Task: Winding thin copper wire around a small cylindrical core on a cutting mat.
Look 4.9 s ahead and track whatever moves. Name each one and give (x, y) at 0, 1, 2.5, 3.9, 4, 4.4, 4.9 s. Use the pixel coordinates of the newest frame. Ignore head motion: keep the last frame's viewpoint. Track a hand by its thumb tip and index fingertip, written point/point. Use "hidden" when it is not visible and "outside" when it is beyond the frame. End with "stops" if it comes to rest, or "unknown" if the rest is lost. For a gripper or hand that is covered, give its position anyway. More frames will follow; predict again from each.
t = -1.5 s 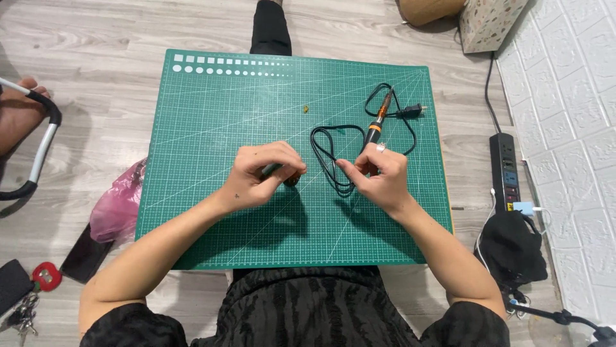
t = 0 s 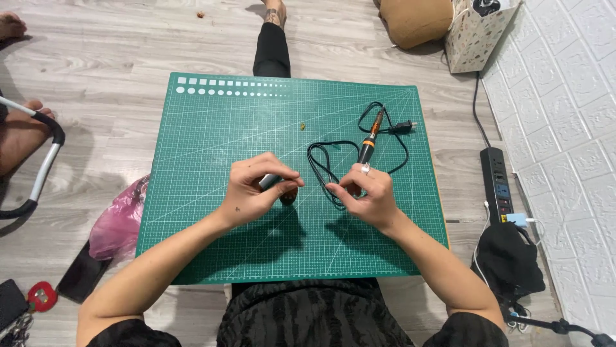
small copper-wound coil core: (288, 194) (290, 194) (299, 199) (307, 199) stops
left hand: (299, 183)/(301, 177) (301, 186)/(304, 179) (306, 196)/(312, 202) (312, 199)/(317, 201) (311, 196)/(317, 199) (309, 187)/(319, 198) (314, 190)/(319, 188)
right hand: (327, 182)/(341, 192) (324, 187)/(327, 190) (324, 193)/(326, 196) (317, 201)/(319, 195) (318, 201)/(319, 199) (316, 197)/(316, 193) (321, 194)/(320, 195)

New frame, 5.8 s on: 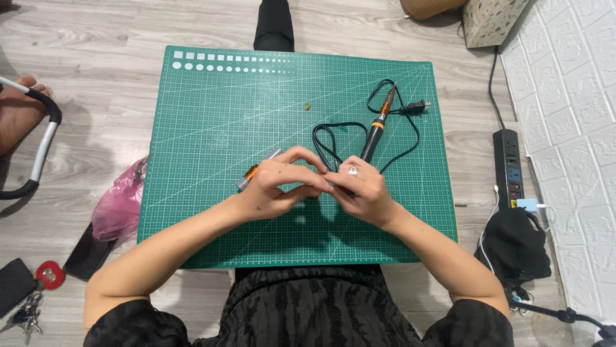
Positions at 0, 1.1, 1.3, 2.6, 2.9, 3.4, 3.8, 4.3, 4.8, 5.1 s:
left hand: (319, 186)/(327, 189) (312, 177)/(323, 178) (321, 191)/(326, 187) (323, 200)/(324, 199) (317, 192)/(323, 197) (319, 203)/(329, 199) (320, 193)/(323, 196) (325, 206)/(329, 201) (322, 192)/(327, 192) (320, 192)/(329, 199)
right hand: (323, 184)/(321, 178) (332, 178)/(325, 173) (330, 175)/(323, 173) (321, 199)/(312, 186) (324, 193)/(313, 188) (321, 197)/(314, 190) (321, 197)/(310, 190) (322, 198)/(326, 207) (329, 189)/(318, 189) (323, 197)/(316, 198)

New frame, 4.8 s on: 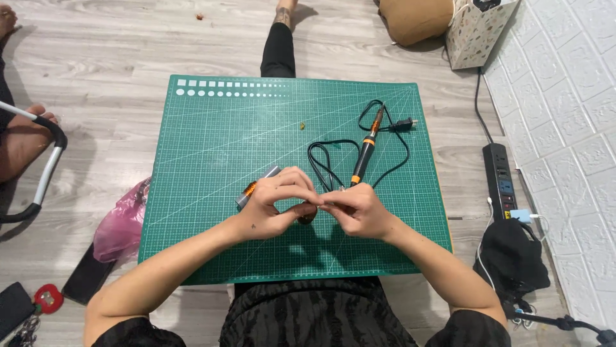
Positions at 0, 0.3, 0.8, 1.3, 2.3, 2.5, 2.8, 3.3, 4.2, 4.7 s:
right hand: (323, 203)/(313, 203) (318, 211)/(311, 212) (316, 214)/(312, 210) (322, 206)/(319, 206) (319, 210)/(323, 208) (320, 208)/(321, 202) (321, 203)/(321, 203) stops

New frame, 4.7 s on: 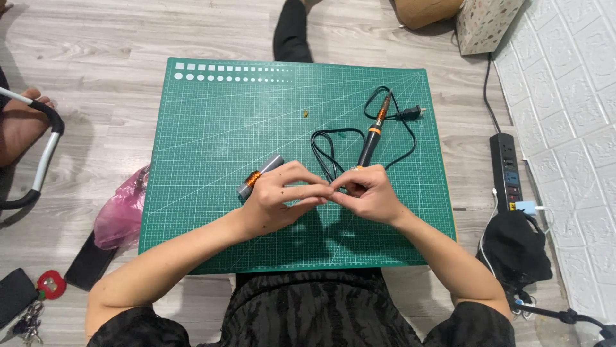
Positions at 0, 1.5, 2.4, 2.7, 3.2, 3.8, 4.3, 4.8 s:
left hand: (322, 194)/(330, 193) (328, 202)/(332, 190) (322, 195)/(329, 190) (321, 185)/(325, 178) (324, 190)/(325, 185) (327, 198)/(333, 182) (316, 190)/(331, 183) (323, 204)/(328, 187)
right hand: (327, 194)/(329, 195) (329, 185)/(328, 187) (326, 196)/(322, 187) (332, 186)/(322, 185) (332, 185)/(327, 184) (330, 185)/(327, 184) (329, 187)/(329, 184) (326, 191)/(323, 180)

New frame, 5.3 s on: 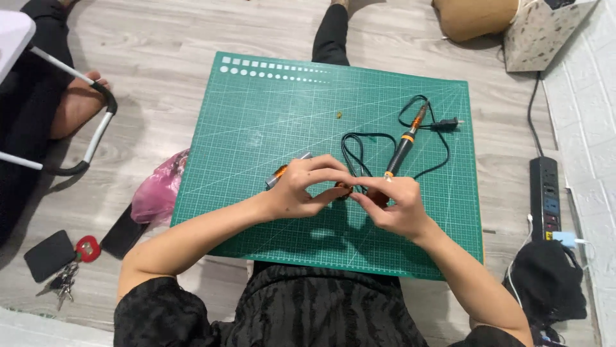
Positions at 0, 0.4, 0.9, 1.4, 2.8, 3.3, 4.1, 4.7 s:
right hand: (354, 191)/(349, 178) (358, 191)/(356, 180) (359, 194)/(356, 182) (359, 188)/(363, 187) (365, 187)/(367, 190) (361, 190)/(364, 190) stops

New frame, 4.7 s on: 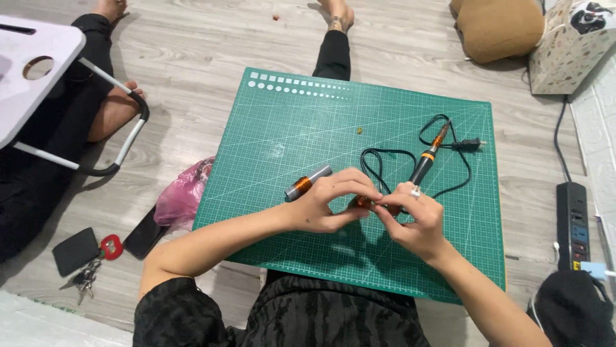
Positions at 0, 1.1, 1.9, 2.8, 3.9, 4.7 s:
small copper-wound coil core: (362, 203) (360, 205) (360, 199) (361, 199) (353, 195) (357, 205)
left hand: (369, 211)/(379, 198) (359, 199)/(379, 198) (360, 193)/(378, 188) (362, 197)/(378, 184) (354, 187)/(364, 174) (359, 202)/(374, 201)
right hand: (374, 202)/(379, 202) (373, 202)/(379, 200) (375, 202)/(379, 203) (380, 192)/(384, 192) (384, 198)/(382, 198) (388, 188)/(382, 186)

